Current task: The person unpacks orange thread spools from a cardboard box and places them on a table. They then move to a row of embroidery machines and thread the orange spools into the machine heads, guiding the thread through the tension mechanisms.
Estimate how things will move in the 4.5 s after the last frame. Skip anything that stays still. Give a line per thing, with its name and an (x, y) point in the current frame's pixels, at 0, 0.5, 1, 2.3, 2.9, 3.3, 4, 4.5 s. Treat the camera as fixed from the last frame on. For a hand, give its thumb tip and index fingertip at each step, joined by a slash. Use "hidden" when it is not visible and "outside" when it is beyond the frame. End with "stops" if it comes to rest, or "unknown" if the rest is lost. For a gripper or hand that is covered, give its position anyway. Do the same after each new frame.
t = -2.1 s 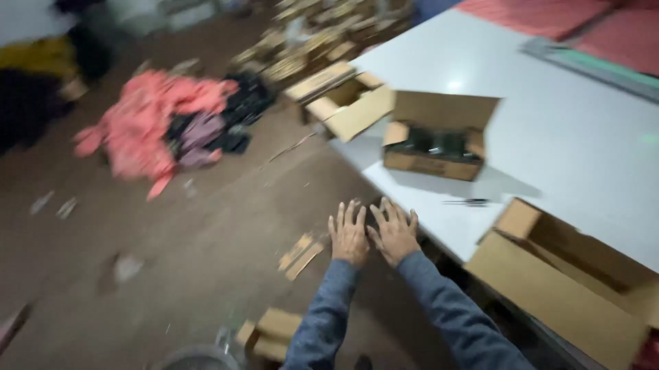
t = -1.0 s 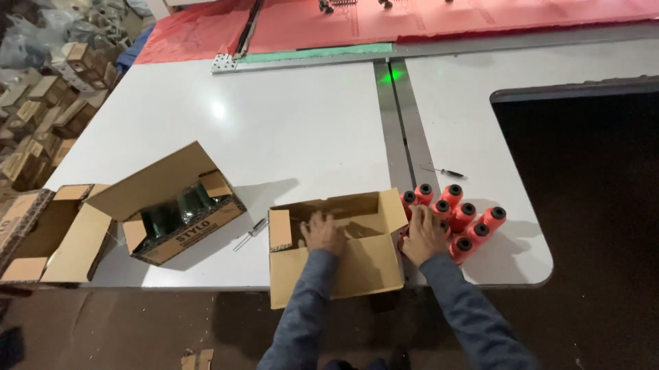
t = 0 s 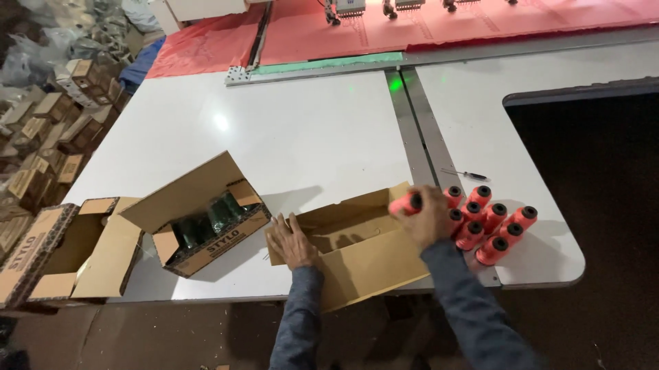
orange thread spool: (406, 205) (396, 227) (390, 205) (422, 218) (421, 217) (421, 216) (418, 213) (421, 240)
left hand: (304, 247)/(290, 216) (300, 255)/(284, 225) (397, 223)/(381, 201) (421, 237)/(411, 202) (421, 233)/(404, 196) (421, 232)/(406, 200) (417, 231)/(401, 199) (418, 217)/(417, 205)
right hand: (402, 210)/(410, 190) (393, 227)/(402, 211) (391, 189)/(402, 184) (432, 214)/(432, 197) (434, 223)/(433, 199) (428, 229)/(430, 203) (430, 221)/(429, 191) (420, 225)/(416, 210)

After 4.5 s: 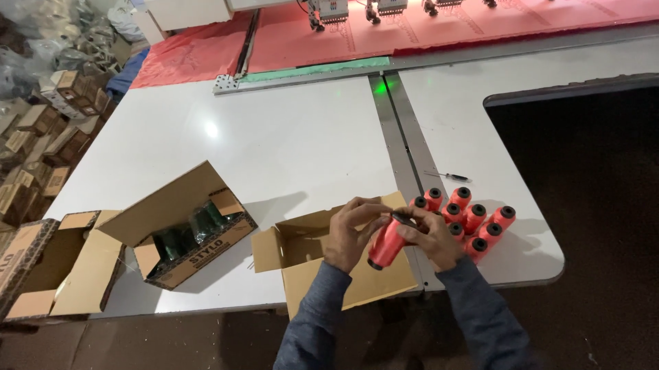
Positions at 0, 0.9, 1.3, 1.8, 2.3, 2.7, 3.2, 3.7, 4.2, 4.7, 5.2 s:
plain open cardboard box: (336, 254) (336, 254) (336, 254) (336, 254) (336, 254) (336, 254) (347, 252) (357, 255) (351, 255) (345, 259) (345, 259)
orange thread spool: (389, 242) (387, 253) (400, 232) (403, 220) (392, 212) (331, 225) (312, 228) (298, 249) stops
orange thread spool: (417, 207) (417, 207) (417, 207) (417, 207) (417, 207) (417, 207) (417, 207) (417, 207) (417, 207) (419, 209) (391, 204)
left hand: (391, 218)/(390, 207) (366, 210)/(368, 214) (336, 206)/(334, 211) (300, 211)/(306, 215) (358, 238)/(361, 243) (311, 222)/(320, 236) (276, 243)/(260, 232) (294, 252)/(289, 258) (286, 232)/(264, 228) (360, 239)/(361, 239) (385, 218)/(385, 212)
right hand: (395, 227)/(392, 211) (366, 227)/(368, 231) (395, 209)/(390, 213) (397, 208)/(412, 205) (383, 200)/(386, 195) (335, 245)/(333, 214) (305, 228)/(318, 218) (306, 255)/(312, 249) (377, 187)/(374, 180) (423, 217)/(418, 198) (398, 211)/(413, 204)

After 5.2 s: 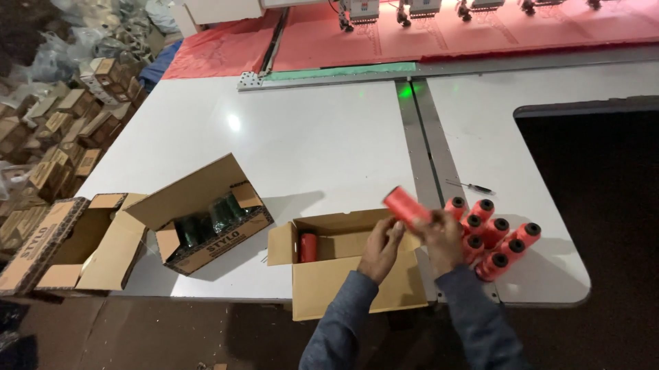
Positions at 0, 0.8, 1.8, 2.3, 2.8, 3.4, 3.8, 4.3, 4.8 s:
orange thread spool: (408, 210) (390, 233) (395, 220) (415, 225) (424, 225) (404, 225) (440, 225) (422, 216) (423, 225)
left hand: (400, 224)/(400, 217) (396, 243)/(389, 215) (360, 218)/(367, 221) (250, 227)/(250, 225) (374, 252)/(373, 254) (368, 230)/(381, 216) (306, 226)/(306, 234) (389, 245)/(391, 254) (326, 218)/(325, 233)
right hand: (413, 218)/(429, 212) (397, 216)/(398, 220) (414, 212)/(406, 222) (431, 213)/(432, 221) (447, 198)/(420, 204) (403, 211)/(406, 208) (456, 207)/(448, 209) (425, 202)/(414, 200) (428, 208)/(427, 209)

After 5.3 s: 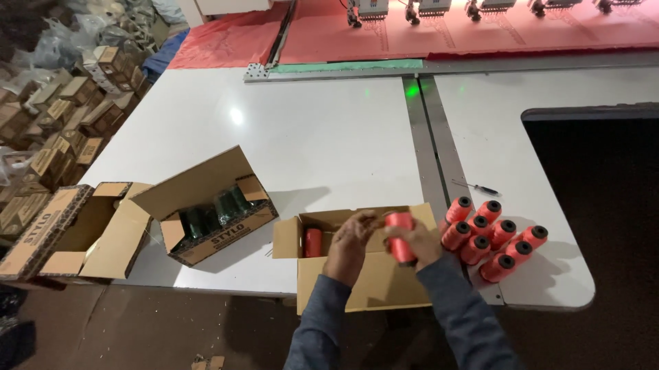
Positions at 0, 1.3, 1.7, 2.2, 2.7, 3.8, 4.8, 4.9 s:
orange thread spool: (401, 236) (338, 244) (330, 241) (337, 242) (349, 244) stops
orange thread spool: (475, 249) (475, 249) (475, 249) (475, 249) (482, 246) (477, 226) (427, 227) (420, 226)
left hand: (355, 218)/(373, 216) (324, 242)/(325, 250) (321, 242)/(326, 249) (328, 237)/(334, 240) (402, 236)/(406, 239) (458, 272)/(467, 268) (423, 237)/(405, 208) (413, 231)/(401, 208)
right hand: (382, 228)/(387, 217) (342, 244)/(338, 234) (332, 248)/(340, 239) (347, 246)/(350, 239) (454, 229)/(450, 225) (478, 219)/(488, 216) (441, 215)/(429, 201) (439, 222)/(424, 199)

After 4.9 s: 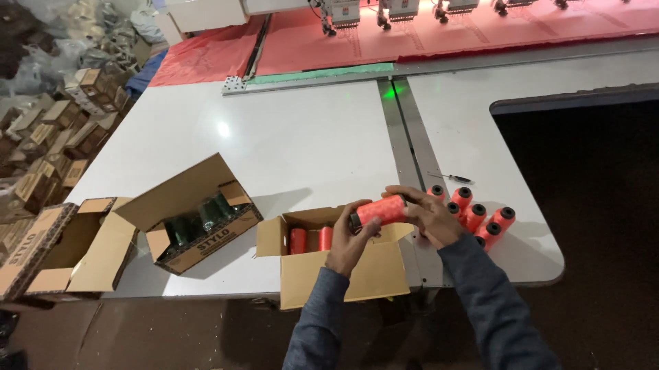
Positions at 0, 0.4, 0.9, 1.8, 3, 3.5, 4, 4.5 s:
orange thread spool: (379, 212) (366, 209) (364, 212) (354, 208) (376, 225) stops
left hand: (380, 220)/(369, 200) (374, 225)/(355, 197) (373, 224)/(354, 200) (363, 220)/(345, 204) (350, 202)/(352, 195) (351, 208)/(352, 205) (356, 206)/(358, 204) (345, 202)/(352, 205)
right hand: (401, 209)/(387, 189) (383, 207)/(380, 184) (377, 213)/(375, 182) (367, 205)/(364, 185) (372, 202)/(358, 196) (361, 201)/(357, 206) (372, 203)/(367, 211) (367, 200)/(363, 206)

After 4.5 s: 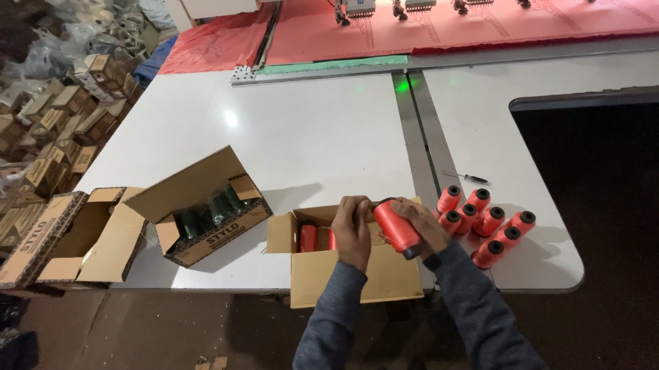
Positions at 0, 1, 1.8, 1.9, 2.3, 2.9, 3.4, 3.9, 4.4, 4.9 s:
orange thread spool: (397, 228) (392, 228) (394, 228) (391, 230) (387, 227) (417, 199) (446, 201) (413, 204) (367, 223) (366, 223)
left hand: (362, 202)/(370, 205) (359, 203)/(368, 207) (371, 209)/(371, 207) (369, 211)/(371, 209) (337, 202)/(340, 203) (384, 222)/(385, 222) (300, 217)/(296, 214) (391, 236)/(398, 239) (352, 220)/(360, 235) (355, 264)/(357, 242)
right hand: (387, 201)/(381, 206) (378, 203)/(376, 209) (381, 205)/(380, 208) (376, 207)/(379, 209) (369, 226)/(373, 208) (431, 179)/(421, 181) (456, 181)/(452, 186) (408, 187)/(405, 185) (357, 241)/(355, 209) (350, 226)/(370, 210)

